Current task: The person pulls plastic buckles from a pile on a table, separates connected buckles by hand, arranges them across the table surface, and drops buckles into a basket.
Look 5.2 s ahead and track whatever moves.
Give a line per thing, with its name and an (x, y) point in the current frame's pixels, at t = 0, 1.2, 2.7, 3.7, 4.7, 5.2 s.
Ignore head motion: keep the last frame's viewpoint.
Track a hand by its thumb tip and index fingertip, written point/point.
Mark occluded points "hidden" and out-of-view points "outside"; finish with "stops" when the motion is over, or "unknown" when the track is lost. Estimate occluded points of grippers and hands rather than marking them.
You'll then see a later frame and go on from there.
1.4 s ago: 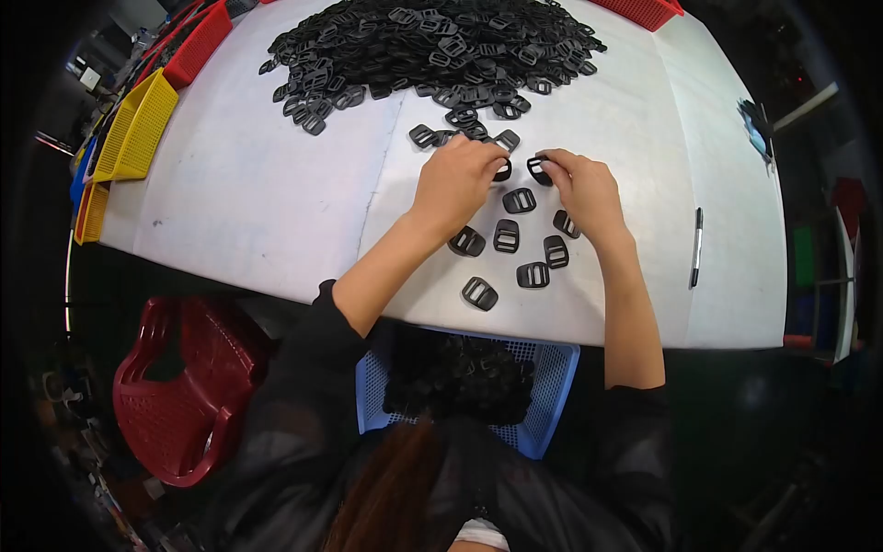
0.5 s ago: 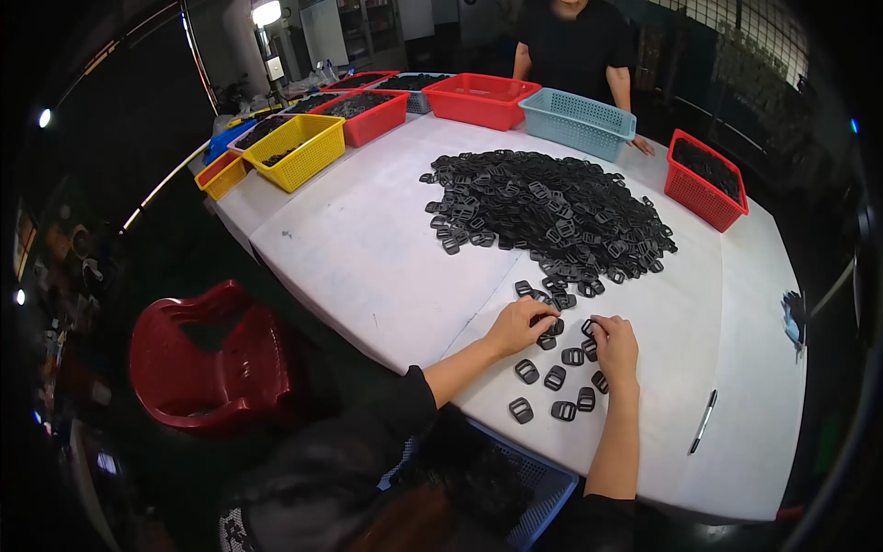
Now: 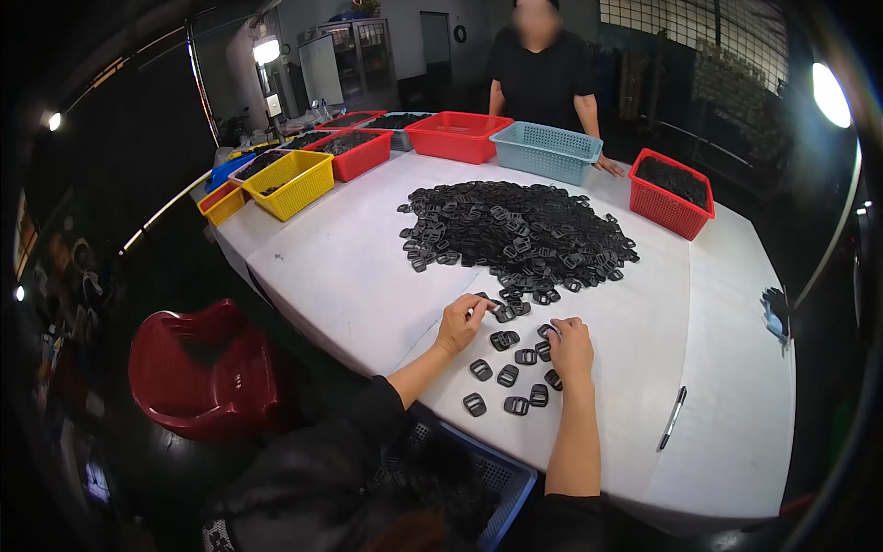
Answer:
batch of black buckles: (510, 379) (510, 379) (510, 379) (510, 379) (510, 379) (490, 402)
left hand: (485, 304)/(492, 307) (476, 304)/(484, 308) (478, 334)/(484, 313) (461, 294)/(479, 293) (491, 313)/(496, 295) (483, 381)/(493, 364)
right hand: (550, 333)/(554, 324) (568, 324)/(566, 319) (516, 340)/(516, 327) (513, 311)/(516, 301) (565, 338)/(576, 322) (502, 377)/(504, 362)

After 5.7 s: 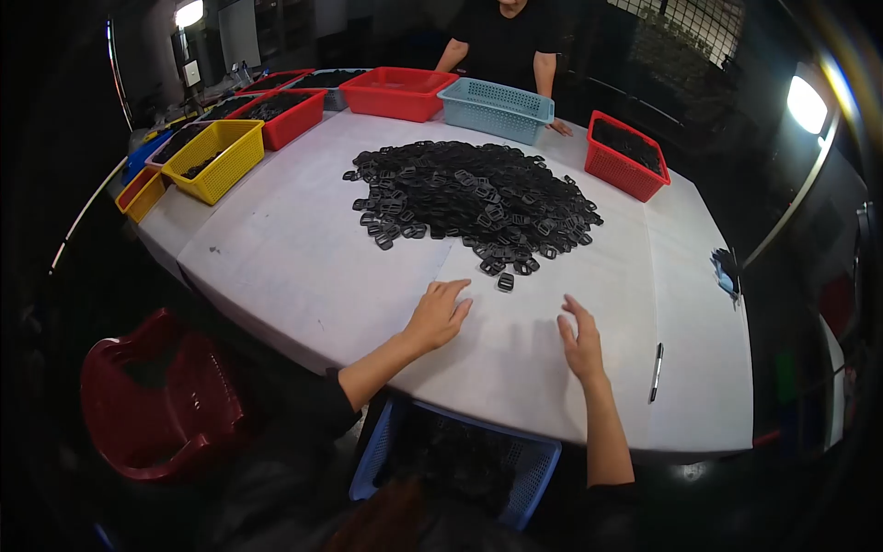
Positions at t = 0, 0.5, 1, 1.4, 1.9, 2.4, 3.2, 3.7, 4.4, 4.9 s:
bunch of black buckles: (508, 251) (509, 250) (521, 314) stops
left hand: (466, 305)/(466, 283) (500, 238)/(478, 219) (514, 306)/(509, 277) (462, 312)/(474, 301) (453, 313)/(467, 307) unknown
right hand: (559, 320)/(569, 297) (517, 233)/(532, 220) (530, 295)/(533, 284) (561, 329)/(570, 309) (584, 334)/(582, 324) unknown

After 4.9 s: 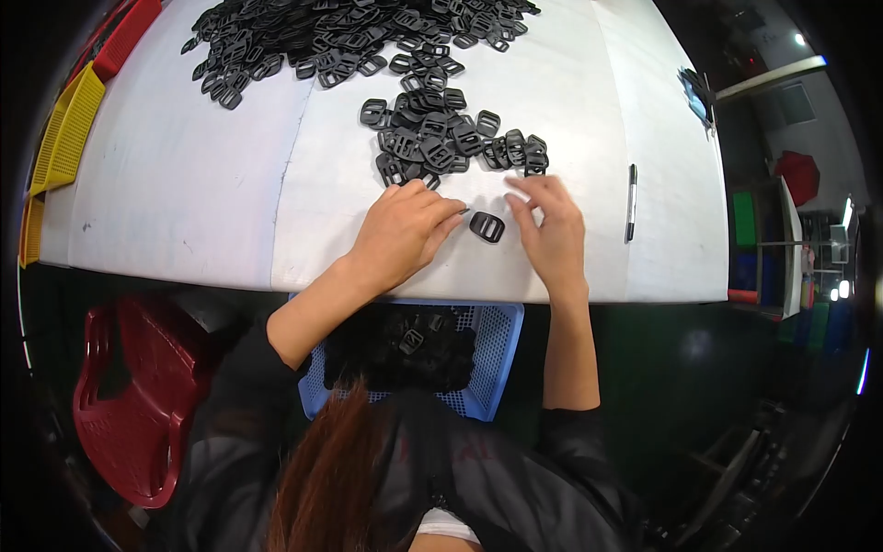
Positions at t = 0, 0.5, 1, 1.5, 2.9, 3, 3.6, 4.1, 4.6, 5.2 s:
black plastic buckle: (535, 163) (535, 163) (535, 163) (535, 163) (535, 163) (535, 163) (508, 238) hidden hidden hidden
black plastic buckle: hidden hidden (500, 213) (500, 213) (500, 213) (500, 213) (483, 231) hidden hidden hidden
black plastic buckle: hidden hidden (541, 154) (516, 141) (550, 162) (533, 187) (481, 201) hidden hidden hidden
black plastic buckle: hidden hidden hidden (442, 208) hidden hidden (410, 223) (390, 230) stops
black plastic buckle: hidden hidden hidden hidden hidden hidden hidden hidden (460, 180) (499, 183)
left hand: (454, 227)/(458, 208) (501, 177)/(509, 156) (521, 167)/(528, 148) (499, 134)/(498, 122) (486, 186)/(497, 169) (486, 173)/(500, 158) (400, 197)/(425, 183) (396, 202)/(409, 182) (388, 201)/(394, 176) (404, 163)/(419, 144)
right hand: (512, 195)/(516, 172) (541, 180)/(550, 160) (547, 169)/(548, 152) (517, 147)/(517, 133) (535, 172)/(547, 163) (532, 189)/(542, 174) (483, 206)/(484, 183) (435, 230)/(433, 214) (491, 195)/(494, 178) (502, 189)/(501, 177)

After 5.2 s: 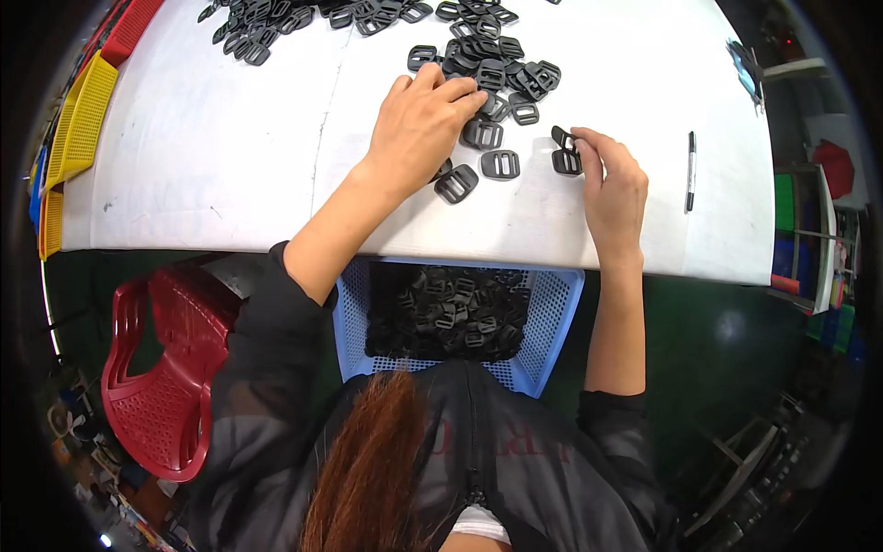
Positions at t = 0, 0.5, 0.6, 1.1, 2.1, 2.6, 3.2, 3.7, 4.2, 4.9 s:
black plastic buckle: (523, 109) (503, 122) (507, 151) (512, 161) (520, 212) (519, 210) hidden hidden hidden hidden
black plastic buckle: (439, 168) (439, 168) (439, 168) (439, 168) (439, 168) (432, 194) hidden hidden hidden hidden
black plastic buckle: (481, 134) (481, 134) (481, 134) (481, 134) (481, 134) (481, 134) (481, 134) (447, 221) (458, 267) (455, 258)
black plastic buckle: hidden hidden hidden (484, 106) (485, 105) (525, 139) stops
black plastic buckle: hidden hidden (455, 108) (421, 132) (411, 136) stops
left hand: (461, 112)/(478, 91) (441, 122)/(435, 102) (453, 121)/(447, 95) (417, 165)/(428, 138) (408, 119)/(416, 100) (411, 213)/(419, 183) (426, 215)/(425, 202) (437, 209)/(436, 209) (458, 259)/(452, 285) (438, 249)/(454, 273)
right hand: (569, 145)/(568, 131) (511, 121)/(511, 116) (523, 122)/(523, 118) (511, 173)/(514, 150) (490, 104)/(489, 93) (481, 228)/(489, 191) (488, 253)/(486, 234) (458, 201)/(458, 189) (437, 201)/(456, 197) (476, 262)/(460, 228)

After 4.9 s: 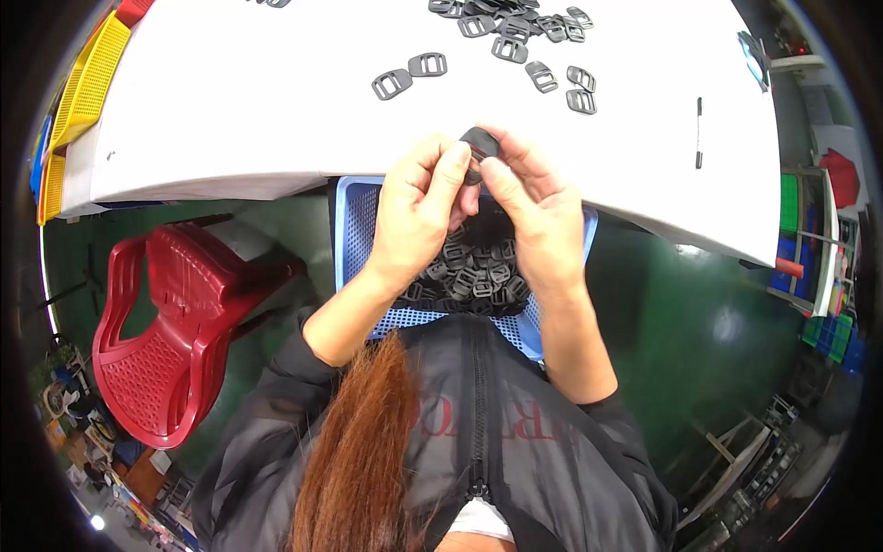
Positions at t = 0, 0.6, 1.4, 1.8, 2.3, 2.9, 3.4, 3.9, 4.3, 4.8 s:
bunch of black buckles: (510, 21) (510, 21) (510, 21) (510, 21) (510, 21) (510, 21) (490, 16) (542, 22) stops
black plastic buckle: (477, 149) (477, 160) (518, 196) (493, 150) (490, 126) hidden hidden hidden hidden hidden
black plastic buckle: hidden hidden hidden hidden hidden hidden hidden (467, 79) (465, 111) (470, 111)
black plastic buckle: hidden hidden hidden hidden hidden hidden hidden (486, 64) (486, 64) (460, 79)
black plastic buckle: hidden hidden hidden hidden hidden hidden hidden (449, 41) (442, 55) (412, 82)
left hand: (458, 145)/(473, 174) (463, 158)/(480, 180) (517, 217)/(503, 228) (487, 152)/(499, 157) (464, 107)/(449, 98) (463, 152)/(483, 130) (442, 39)/(450, 12) (418, 109)/(417, 72) (428, 71)/(436, 50) (446, 25)/(458, 7)
right hand: (498, 157)/(480, 130) (526, 123)/(483, 136) (545, 98)/(529, 100) (498, 135)/(484, 124) (563, 94)/(577, 67) (505, 183)/(500, 154) (481, 21)/outside (529, 111)/(521, 88) (479, 110)/(476, 90) (477, 75)/(479, 65)

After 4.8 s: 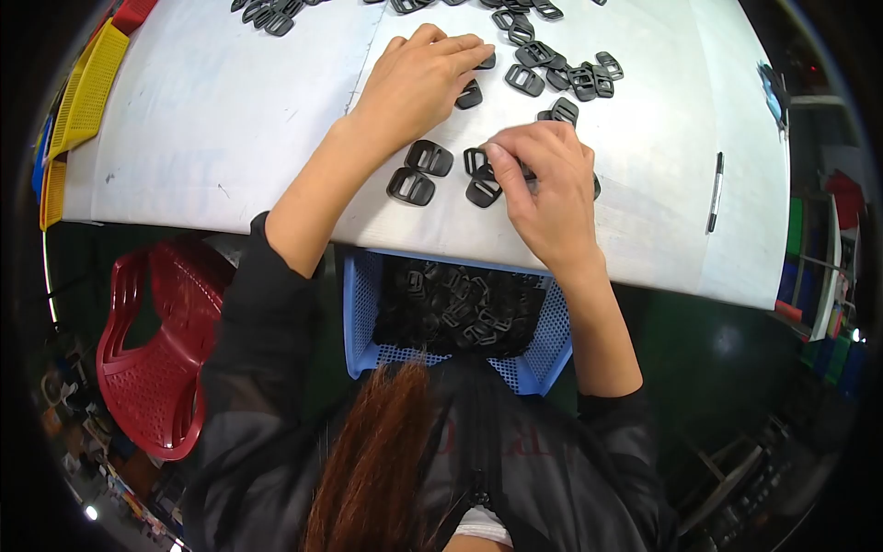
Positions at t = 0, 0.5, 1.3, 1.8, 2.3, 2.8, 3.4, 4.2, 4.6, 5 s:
black plastic buckle: (411, 186) (411, 186) (411, 186) (426, 203) hidden hidden hidden hidden hidden hidden
black plastic buckle: (564, 112) (564, 112) (562, 121) (554, 127) (554, 127) (523, 129) hidden hidden hidden hidden
black plastic buckle: hidden hidden hidden hidden hidden hidden hidden (522, 154) (513, 223) (514, 224)
black plastic buckle: hidden hidden hidden hidden hidden hidden hidden (492, 129) (483, 166) hidden
left hand: (465, 77)/(479, 55) (452, 153)/(471, 130) (416, 104)/(429, 82) (425, 217)/(419, 190) (471, 264)/(479, 241) (436, 98)/(445, 56) (482, 79)/(498, 56) (452, 144)/(476, 106) (480, 185)/(490, 167) (560, 168)/(572, 149)
right hand: (497, 151)/(500, 138) (527, 173)/(529, 151) (568, 126)/(574, 107) (576, 214)/(582, 193) (534, 277)/(535, 236) (510, 141)/(522, 93) (616, 133)/(617, 100) (564, 172)/(564, 146) (535, 227)/(543, 204) (602, 182)/(611, 167)

